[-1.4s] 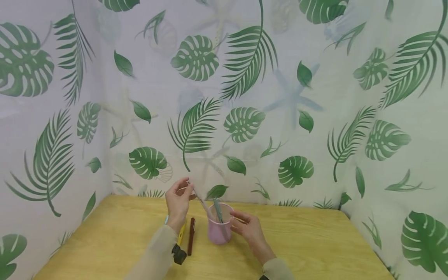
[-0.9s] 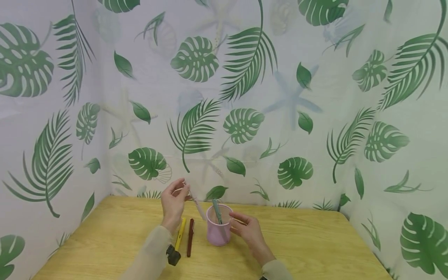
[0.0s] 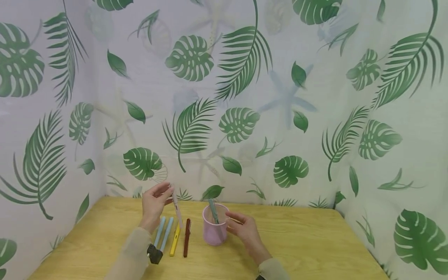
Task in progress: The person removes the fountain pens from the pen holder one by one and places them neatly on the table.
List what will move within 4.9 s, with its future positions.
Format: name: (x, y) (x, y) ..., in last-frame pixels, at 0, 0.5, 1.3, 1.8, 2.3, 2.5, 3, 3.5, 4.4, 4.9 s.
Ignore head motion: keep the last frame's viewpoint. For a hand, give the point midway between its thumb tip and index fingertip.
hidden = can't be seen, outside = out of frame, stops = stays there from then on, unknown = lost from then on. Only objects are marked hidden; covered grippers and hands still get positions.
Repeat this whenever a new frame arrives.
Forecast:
pale pink fountain pen: (176, 207) (167, 210) (163, 213) (158, 221) (155, 226) (153, 227) (150, 235) stops
left hand: (183, 182) (176, 185) (173, 188) (173, 197) (171, 202) (170, 204) (168, 209) stops

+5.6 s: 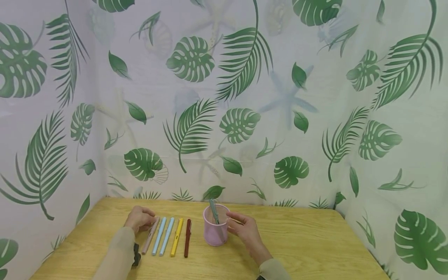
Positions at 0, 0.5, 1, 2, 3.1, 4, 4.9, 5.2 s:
left hand: (167, 211) (167, 209) (174, 205) (193, 195) (214, 195) (222, 195) stops

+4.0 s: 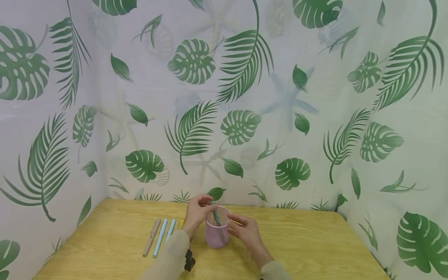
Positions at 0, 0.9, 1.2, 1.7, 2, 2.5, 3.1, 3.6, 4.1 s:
gray-green fountain pen: (218, 222) (218, 223) (218, 222) (216, 217) (214, 213) (213, 208) (208, 203) (204, 201) (202, 201)
left hand: (223, 197) (224, 199) (224, 197) (221, 192) (219, 188) (217, 184) (211, 182) (206, 179) (204, 178)

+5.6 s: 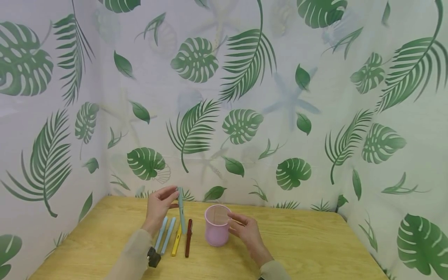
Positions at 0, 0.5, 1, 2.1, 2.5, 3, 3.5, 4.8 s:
gray-green fountain pen: (182, 210) (174, 211) (169, 214) (160, 221) (153, 224) (146, 230) (144, 232) (144, 233)
left hand: (189, 185) (183, 186) (179, 188) (172, 196) (169, 199) (164, 205) (163, 209) (161, 212)

